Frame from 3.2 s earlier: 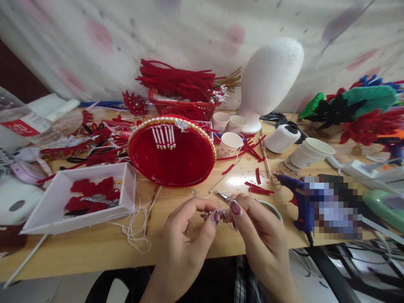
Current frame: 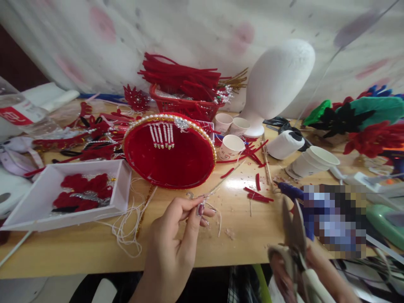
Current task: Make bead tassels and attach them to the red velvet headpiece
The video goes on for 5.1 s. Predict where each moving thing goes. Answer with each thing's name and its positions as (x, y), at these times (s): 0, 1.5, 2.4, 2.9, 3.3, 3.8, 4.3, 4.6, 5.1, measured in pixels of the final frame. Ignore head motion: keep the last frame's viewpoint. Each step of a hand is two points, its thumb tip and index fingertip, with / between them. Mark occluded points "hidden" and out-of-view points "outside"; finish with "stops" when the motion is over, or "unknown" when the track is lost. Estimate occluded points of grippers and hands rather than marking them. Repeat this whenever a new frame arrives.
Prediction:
scissors with pale green handles: hidden (250, 254) (254, 255) (245, 258) (242, 256) (243, 253) (260, 235) (253, 214) (253, 212)
pearl bead tassel bunch with white thread: (202, 207) (229, 241) (229, 223) (214, 244) (218, 245) (224, 241) (188, 214) (193, 219) (205, 232)
left hand: (196, 208)/(204, 205) (228, 221)/(229, 238) (223, 228)/(231, 234) (228, 234)/(212, 255) (230, 242)/(218, 248) (220, 227)/(218, 245) (190, 208)/(197, 217) (195, 215)/(205, 216) (215, 223)/(215, 241)

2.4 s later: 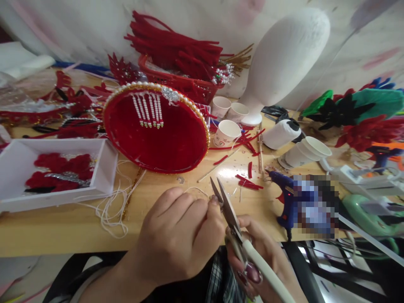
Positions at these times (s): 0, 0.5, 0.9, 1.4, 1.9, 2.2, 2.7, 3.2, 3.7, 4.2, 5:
scissors with pale green handles: (240, 238) (230, 240) (228, 238) (229, 235) (248, 219) (242, 200) stops
pearl bead tassel bunch with white thread: (218, 207) (200, 227) (204, 229) (211, 224) (175, 197) (179, 202) (192, 216) (213, 214) (205, 209) (209, 223) (216, 219)
left hand: (211, 212)/(219, 217) (215, 218)/(197, 237) (216, 226)/(203, 231) (208, 210)/(205, 228) (177, 191)/(184, 201) (182, 198)/(192, 199) (202, 207)/(202, 224) (200, 215)/(218, 219) (208, 203)/(212, 214) (211, 216)/(214, 223) (205, 211)/(214, 215)
right hand: (246, 271)/(228, 234) (215, 256)/(226, 228) (216, 255)/(228, 227) (217, 253)/(225, 227) (246, 232)/(245, 218) (244, 209)/(240, 198) (234, 212)/(237, 198) (218, 204)/(218, 213) (225, 209)/(224, 205) (224, 220)/(226, 220) (235, 212)/(235, 223)

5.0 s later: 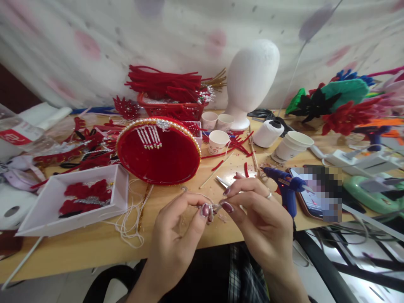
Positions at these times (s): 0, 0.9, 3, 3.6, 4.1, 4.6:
scissors with pale green handles: (237, 194) (237, 194) hidden (225, 235) (224, 226) (224, 228)
pearl bead tassel bunch with white thread: (211, 210) (211, 214) (205, 203) (209, 211) (197, 216) (207, 204)
left hand: (202, 206)/(209, 208) (206, 205)/(214, 218) (192, 211)/(206, 206) (202, 209)/(209, 218) (209, 205)/(199, 216) (201, 210)/(210, 210)

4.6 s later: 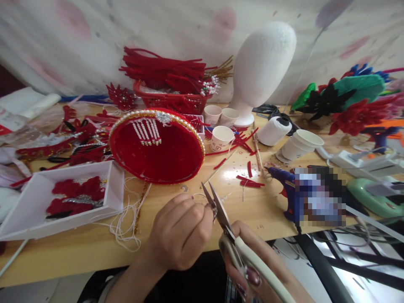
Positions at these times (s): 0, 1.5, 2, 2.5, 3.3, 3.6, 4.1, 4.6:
scissors with pale green handles: (232, 239) hidden hidden (232, 251) (231, 237) (234, 238) (234, 234) (244, 196)
pearl bead tassel bunch with white thread: (213, 210) (202, 206) (201, 208) (196, 210) (196, 201) (200, 215) (186, 212) (187, 207)
left hand: (205, 217)/(215, 217) (188, 215)/(204, 208) (189, 214)/(203, 209) (188, 203)/(192, 217) (199, 202)/(205, 200) (198, 196)/(199, 218) (197, 201)/(182, 217) (185, 188)/(188, 209)

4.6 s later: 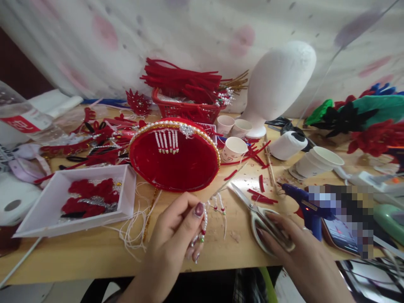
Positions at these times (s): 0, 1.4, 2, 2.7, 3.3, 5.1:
pearl bead tassel bunch with white thread: (204, 223) (225, 226) (222, 239) (224, 228) (219, 222) (216, 217)
left hand: (203, 202)/(204, 225) (219, 226)/(232, 224) (219, 228)/(221, 231) (219, 235)/(231, 232) (214, 217)/(222, 213) (209, 207)/(211, 223)
right hand: (264, 228)/(265, 220) (242, 212)/(245, 250) (238, 216)/(237, 252) (239, 215)/(242, 251) (242, 212)/(243, 243) unknown

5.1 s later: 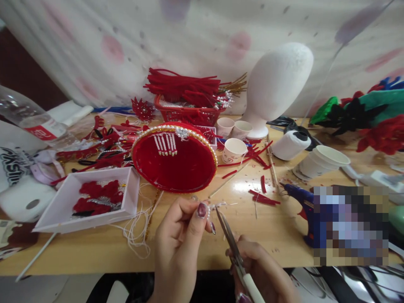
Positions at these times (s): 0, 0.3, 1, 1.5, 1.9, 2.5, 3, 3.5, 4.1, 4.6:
scissors with pale green handles: hidden hidden (243, 255) (241, 240) (246, 236) (249, 241) (243, 258) (247, 252) (244, 248) (239, 247)
pearl bead tassel bunch with white thread: (209, 214) (219, 220) (221, 224) (221, 228) (226, 224) (225, 217) (215, 200) (226, 216) (228, 217) (229, 219)
left hand: (203, 204)/(205, 219) (215, 221)/(225, 225) (216, 222)/(224, 232) (228, 230)/(216, 237) (228, 219)/(224, 234) (216, 216)/(227, 215) (201, 204)/(213, 202) (214, 226)/(224, 222) (221, 231)/(227, 225) (215, 220)/(225, 227)

